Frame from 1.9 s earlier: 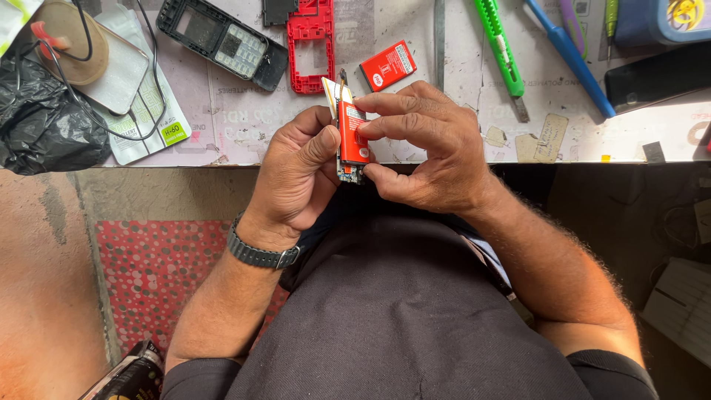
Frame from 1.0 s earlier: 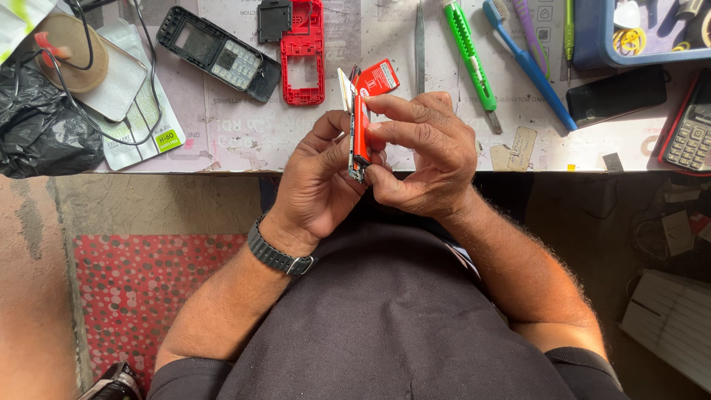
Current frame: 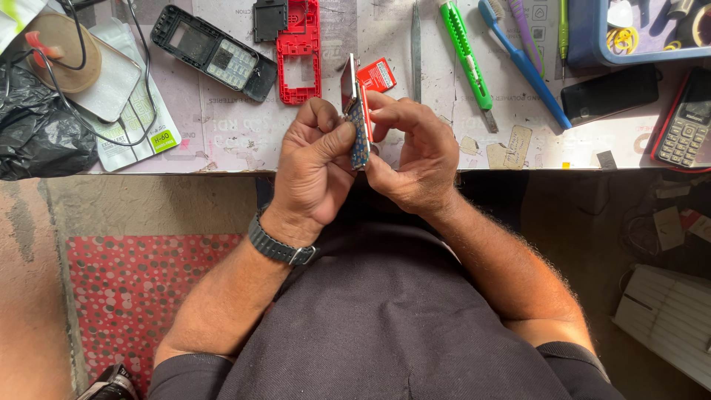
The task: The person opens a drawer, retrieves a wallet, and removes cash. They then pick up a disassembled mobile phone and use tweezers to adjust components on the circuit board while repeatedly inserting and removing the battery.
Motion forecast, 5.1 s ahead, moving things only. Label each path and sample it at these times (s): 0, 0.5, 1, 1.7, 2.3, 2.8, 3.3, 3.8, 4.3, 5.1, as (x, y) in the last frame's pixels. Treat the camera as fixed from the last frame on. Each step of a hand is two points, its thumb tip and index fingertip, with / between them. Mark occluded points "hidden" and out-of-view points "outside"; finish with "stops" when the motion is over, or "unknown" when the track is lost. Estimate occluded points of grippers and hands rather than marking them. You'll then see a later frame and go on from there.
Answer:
phone circuit board with screen: (355, 116) (319, 89) (331, 91) (338, 91) stops
metal tweezers: (417, 57) (417, 57) (423, 88) (432, 127) (422, 128) (419, 131) stops
left hand: (346, 127)/(327, 128) (324, 108)/(287, 107) (338, 108)/(299, 111) (343, 107)/(306, 108) stops
right hand: (361, 155)/(375, 113) (448, 89)/(454, 61) (427, 53)/(406, 39) (417, 124)/(425, 108) (402, 133)/(416, 121) (398, 132)/(417, 124) stops

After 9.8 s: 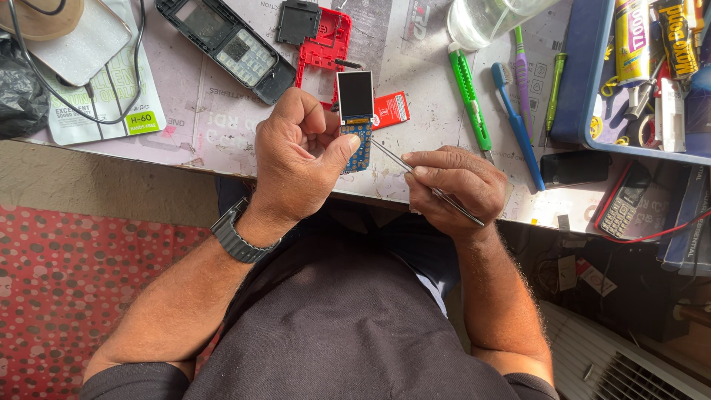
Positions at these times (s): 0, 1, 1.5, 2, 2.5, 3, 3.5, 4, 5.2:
phone circuit board with screen: (355, 120) (356, 120) (353, 121) (354, 122) (354, 121) (354, 121) (354, 121) (353, 120) (340, 123)
left hand: (356, 135)/(325, 128) (355, 134)/(324, 130) (352, 136)/(320, 130) (352, 136)/(321, 130) (353, 136)/(322, 130) (353, 136)/(320, 130) (353, 136)/(321, 130) (353, 136)/(320, 130) (342, 140)/(309, 131)
right hand: (401, 172)/(423, 175) (401, 170)/(424, 174) (399, 172)/(421, 174) (399, 172)/(420, 176) (401, 171)/(422, 173) (400, 170)/(422, 173) (401, 172)/(424, 173) (399, 170)/(421, 174) (397, 180)/(408, 175)

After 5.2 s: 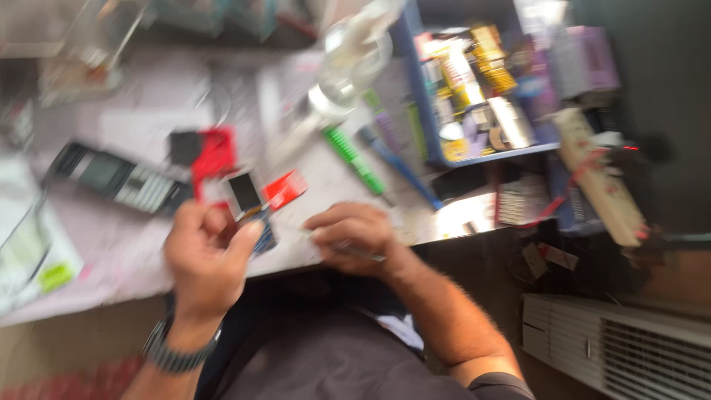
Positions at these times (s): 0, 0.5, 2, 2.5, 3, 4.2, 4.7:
metal tweezers: (344, 246) (328, 240) stops

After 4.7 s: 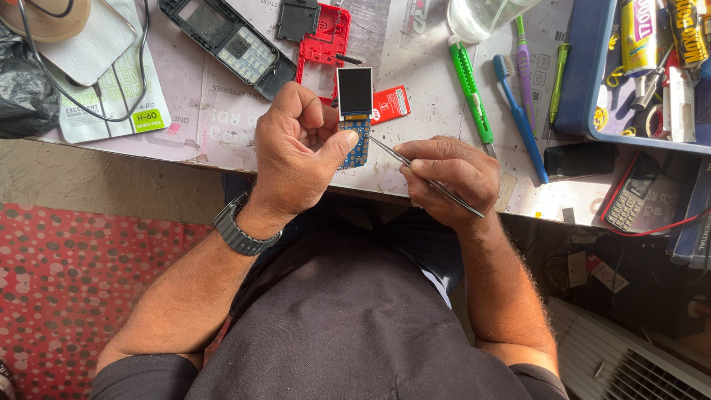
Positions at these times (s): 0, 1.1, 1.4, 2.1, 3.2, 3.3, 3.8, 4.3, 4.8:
metal tweezers: (425, 176) (428, 176) (428, 177) (425, 173) (435, 154) (440, 154) (439, 110) stops
silver perforated keypad sheet: hidden hidden hidden hidden (422, 190) (422, 190) (423, 194) (354, 158) (368, 137)
left hand: (353, 131)/(321, 123) (355, 130)/(324, 121) (356, 130)/(324, 121) (354, 130)/(320, 122) (350, 133)/(316, 125) (350, 134)/(315, 125) (348, 136)/(312, 125) (354, 145)/(324, 125) (362, 135)/(350, 110)
right hand: (396, 166)/(421, 166) (400, 165)/(423, 167) (400, 166)/(422, 168) (398, 165)/(419, 163) (431, 159)/(423, 150) (444, 154)/(430, 148) (446, 192)/(437, 186) (364, 160)/(365, 133) (372, 139)/(377, 124)

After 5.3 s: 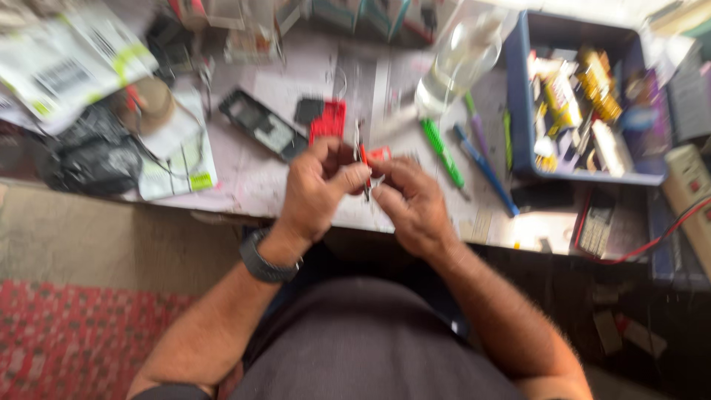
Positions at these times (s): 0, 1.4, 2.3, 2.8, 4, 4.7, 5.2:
phone circuit board with screen: (361, 161) (346, 182) (343, 182) (343, 179) (345, 180) (355, 169) (355, 161)
red phone battery: (364, 156) (349, 181) (347, 184) (346, 182) (348, 184) (358, 173) (356, 165)
left hand: (364, 169)/(361, 155) (331, 175)/(347, 169) (331, 181)/(340, 170) (330, 180)/(340, 167) (332, 182)/(341, 167) (335, 172)/(349, 164) (337, 171)/(350, 157)
right hand: (373, 192)/(368, 164) (360, 199)/(356, 172) (359, 199)/(355, 178) (356, 199)/(353, 176) (360, 208)/(360, 174) (361, 198)/(379, 163) (355, 189)/(389, 154)

